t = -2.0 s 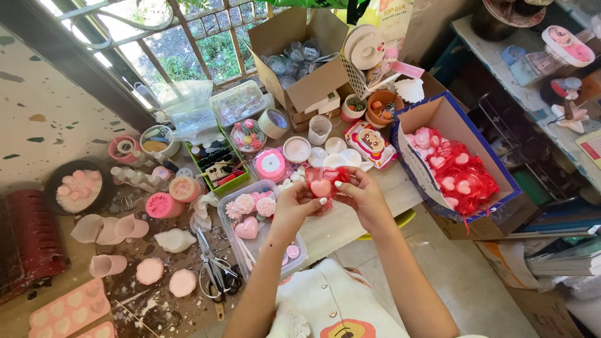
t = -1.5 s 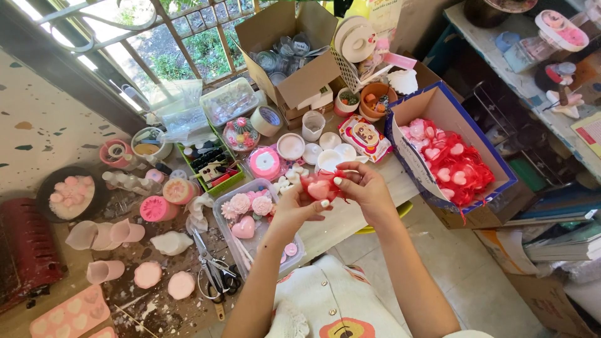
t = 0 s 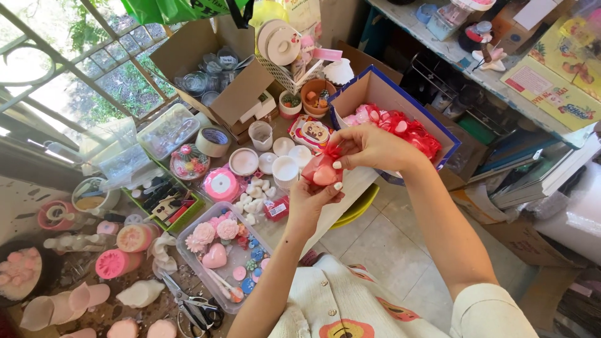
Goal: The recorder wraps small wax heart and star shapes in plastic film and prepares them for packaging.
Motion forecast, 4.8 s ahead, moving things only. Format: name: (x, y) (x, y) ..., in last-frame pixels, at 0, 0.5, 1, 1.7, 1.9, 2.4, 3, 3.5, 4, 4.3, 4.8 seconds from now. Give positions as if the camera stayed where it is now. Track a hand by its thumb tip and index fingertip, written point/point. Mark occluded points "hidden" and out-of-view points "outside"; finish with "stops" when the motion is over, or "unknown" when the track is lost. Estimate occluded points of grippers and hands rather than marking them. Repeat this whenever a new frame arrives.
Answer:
red organza pouch with pink wax heart: (324, 170) (401, 112) (412, 134) hidden hidden hidden hidden hidden hidden hidden hidden
clear plastic packet of red pouches: (276, 208) (276, 208) (276, 208) (276, 208) (276, 208) (282, 206) (404, 100) (383, 105) stops
left hand: (338, 185)/(333, 173) (345, 173)/(343, 169) (227, 249)/(224, 245) (225, 274)/(222, 271) (225, 273)/(223, 270) (223, 300)/(220, 297) (203, 314)/(200, 312) (209, 326)/(205, 326) outside (228, 323)/(230, 319) (239, 289)/(240, 287)
right hand: (341, 166)/(328, 151) (418, 104)/(413, 101) (408, 132)/(423, 118) (440, 150)/(444, 152) (439, 151)/(445, 155) (298, 201)/(300, 192) (431, 84)/(436, 83) (311, 166)/(317, 157) (295, 165)/(295, 172) (297, 167)/(299, 176) (327, 198)/(326, 203)

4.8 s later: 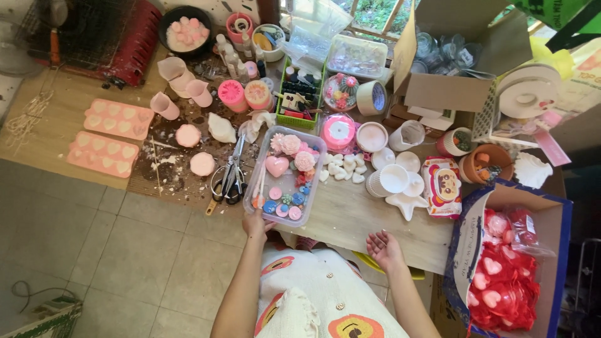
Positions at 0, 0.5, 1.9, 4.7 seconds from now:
left hand: (261, 206)/(262, 206) (259, 205)/(262, 208) (378, 303)/(376, 276) (314, 279)/(317, 273)
right hand: (383, 231)/(378, 234) (385, 244)/(381, 245) (405, 297)/(387, 279) outside

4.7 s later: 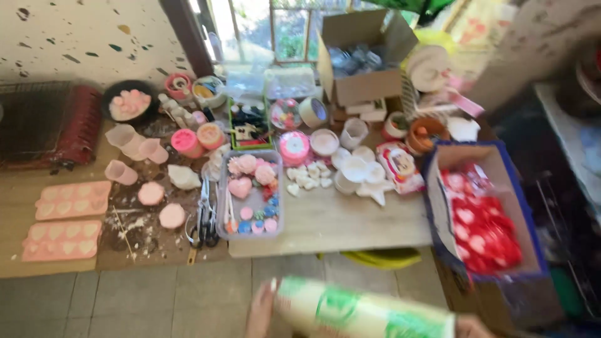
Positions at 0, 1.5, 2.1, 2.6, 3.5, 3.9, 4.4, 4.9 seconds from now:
roll of plastic cling film: (364, 312) (326, 208) (326, 209) (324, 206) (315, 208) (318, 204) (324, 203) (323, 206)
small white wax heart: hidden hidden hidden hidden hidden (275, 147) (342, 154) (332, 176)
left hand: (274, 290)/(278, 282) (306, 189)/(304, 176) (317, 178)/(318, 176) (329, 166)/(328, 167) (327, 195)/(329, 190) (337, 194)/(339, 190) (343, 183)/(342, 183) (334, 164)/(333, 167)
right hand: (463, 320)/(453, 306) (348, 195)/(347, 183) (342, 193)/(341, 185) (341, 189)/(339, 184) (268, 157)/(273, 148) (276, 150)/(282, 148) (345, 154)/(341, 148) (335, 173)/(328, 178)

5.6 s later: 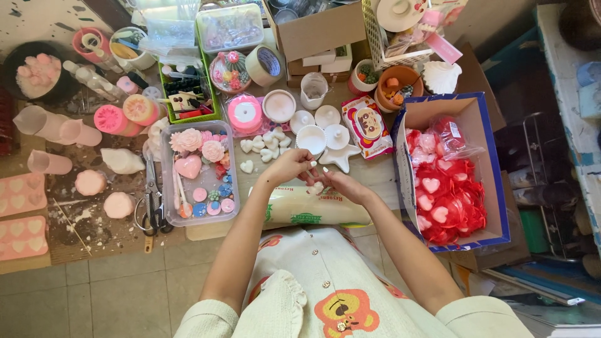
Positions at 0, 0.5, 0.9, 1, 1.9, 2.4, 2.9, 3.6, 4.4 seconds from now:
black-handled scissors: (153, 199) (153, 199) (153, 199) (153, 199) (153, 199) (153, 199) (151, 204) (148, 199) (311, 148)
left hand: (313, 164)/(314, 167) (311, 161)/(311, 164) (309, 178)/(309, 180) (309, 177)/(309, 179) (139, 236)/(129, 233) (145, 237)/(138, 238) (137, 234)/(131, 232) (131, 220)/(126, 221) (285, 150)/(280, 148)
right hand: (325, 170)/(309, 181) (320, 182)/(310, 180) (316, 196)/(311, 179) (317, 196)/(312, 182) (321, 189)/(318, 185) (321, 188)/(319, 184) (321, 189)/(319, 185) (323, 188)/(321, 183) (315, 192)/(312, 186)

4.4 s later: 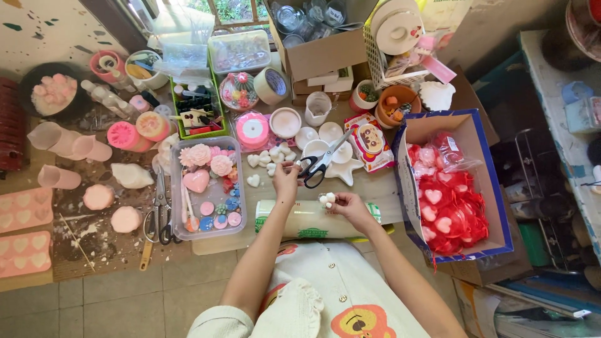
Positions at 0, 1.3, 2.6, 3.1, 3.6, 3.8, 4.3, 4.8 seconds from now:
small white wax heart: (327, 199) hidden (329, 191) (326, 189) (309, 162) (321, 166) (339, 169) (340, 166)
black-handled scissors: (321, 162) (325, 158) (379, 217) (357, 220) (412, 207) (459, 221) (440, 213) (437, 217)
left hand: (297, 164)/(292, 162) (326, 200)/(326, 199) (327, 194)/(328, 189) (325, 189)/(327, 186) (305, 158)/(306, 156) (313, 162)/(314, 161) (330, 168)/(332, 162) (328, 166)/(329, 160)
right hand: (327, 205)/(324, 199) (305, 164)/(327, 158) (396, 231)/(389, 211) (368, 236)/(361, 213) (406, 227)/(421, 213) (443, 237)/(460, 234) (435, 231)/(451, 225) (352, 185)/(351, 180)

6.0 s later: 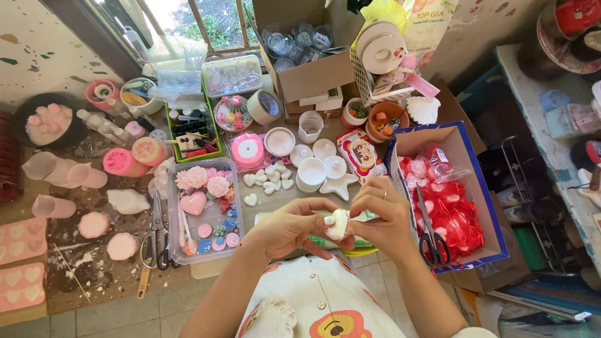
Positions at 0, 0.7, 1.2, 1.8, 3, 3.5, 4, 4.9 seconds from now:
small white wax heart: (337, 224) (335, 214) (337, 217) (335, 217) (340, 227) (336, 221) (341, 211) (342, 221)
left hand: (329, 216)/(342, 213) (328, 216)/(333, 203) (333, 222)/(340, 208) (334, 224)/(338, 208) (341, 232)/(340, 216) (339, 231)/(339, 200) (337, 220)/(336, 200) (340, 229)/(338, 214)
right hand: (338, 224)/(357, 212) (353, 217)/(352, 215) (345, 213)/(345, 214) (348, 224)/(349, 215) (343, 220)/(334, 216) (351, 223)/(350, 215) (356, 219)/(365, 202) (355, 205)/(360, 202)

